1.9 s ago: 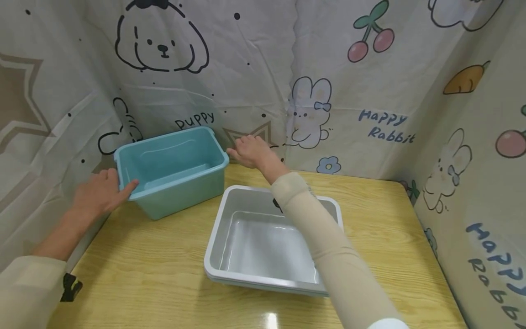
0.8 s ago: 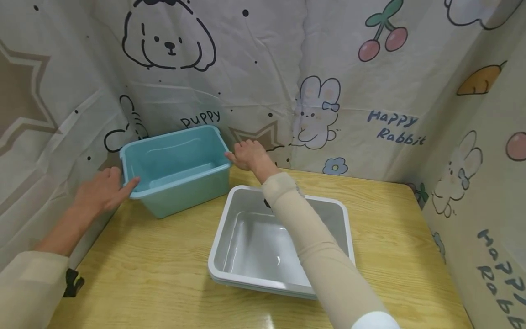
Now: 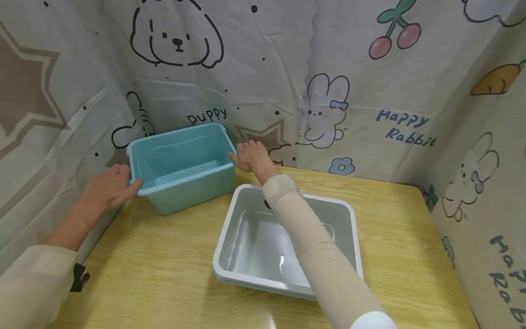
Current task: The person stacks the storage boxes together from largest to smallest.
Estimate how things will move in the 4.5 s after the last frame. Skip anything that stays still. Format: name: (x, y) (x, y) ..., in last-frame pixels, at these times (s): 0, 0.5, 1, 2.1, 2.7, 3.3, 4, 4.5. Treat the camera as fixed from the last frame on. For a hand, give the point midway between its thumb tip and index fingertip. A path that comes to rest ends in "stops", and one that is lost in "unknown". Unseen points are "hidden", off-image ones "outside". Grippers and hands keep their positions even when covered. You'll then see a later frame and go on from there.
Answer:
light blue plastic storage box: (182, 167) (182, 167) (184, 166) (184, 165) (186, 157) (189, 150) (201, 141) (209, 134)
left hand: (132, 180) (133, 180) (133, 180) (132, 177) (130, 172) (129, 165) (136, 156) (143, 150)
right hand: (232, 154) (232, 155) (232, 156) (234, 154) (240, 151) (248, 147) (265, 141) (274, 136)

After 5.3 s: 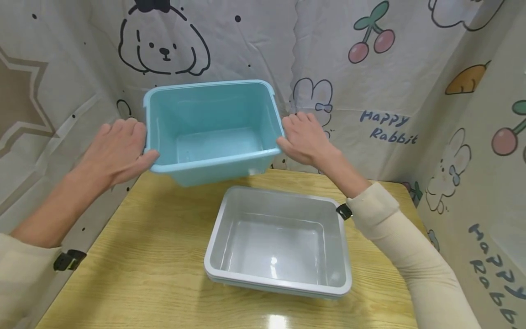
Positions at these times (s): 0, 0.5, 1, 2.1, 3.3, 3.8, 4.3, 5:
light blue plastic storage box: (215, 131) (225, 131) (241, 136) (271, 157) (290, 181) (292, 194) (291, 204) (287, 212)
left hand: (142, 150) (148, 151) (158, 156) (178, 171) (190, 190) (194, 200) (198, 206) (202, 213)
right hand: (283, 138) (297, 141) (314, 153) (355, 184) (378, 216) (380, 230) (375, 238) (365, 243)

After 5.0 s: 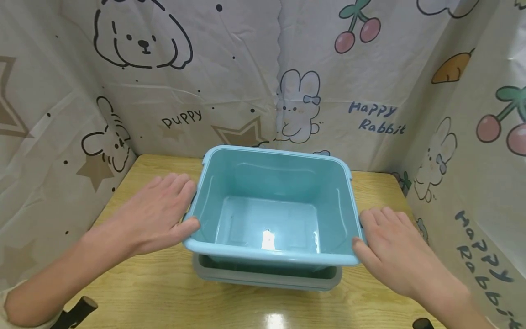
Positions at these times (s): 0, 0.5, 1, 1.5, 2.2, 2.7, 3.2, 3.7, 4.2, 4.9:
light blue plastic storage box: (275, 207) (272, 209) (272, 214) (271, 217) (271, 222) (271, 224) stops
left hand: (187, 211) (188, 214) (193, 219) (195, 222) (196, 225) (197, 227) (197, 230) stops
right hand: (354, 235) (346, 237) (342, 239) (339, 243) (335, 244) (334, 247) (332, 249) (331, 250) (330, 251) (326, 249)

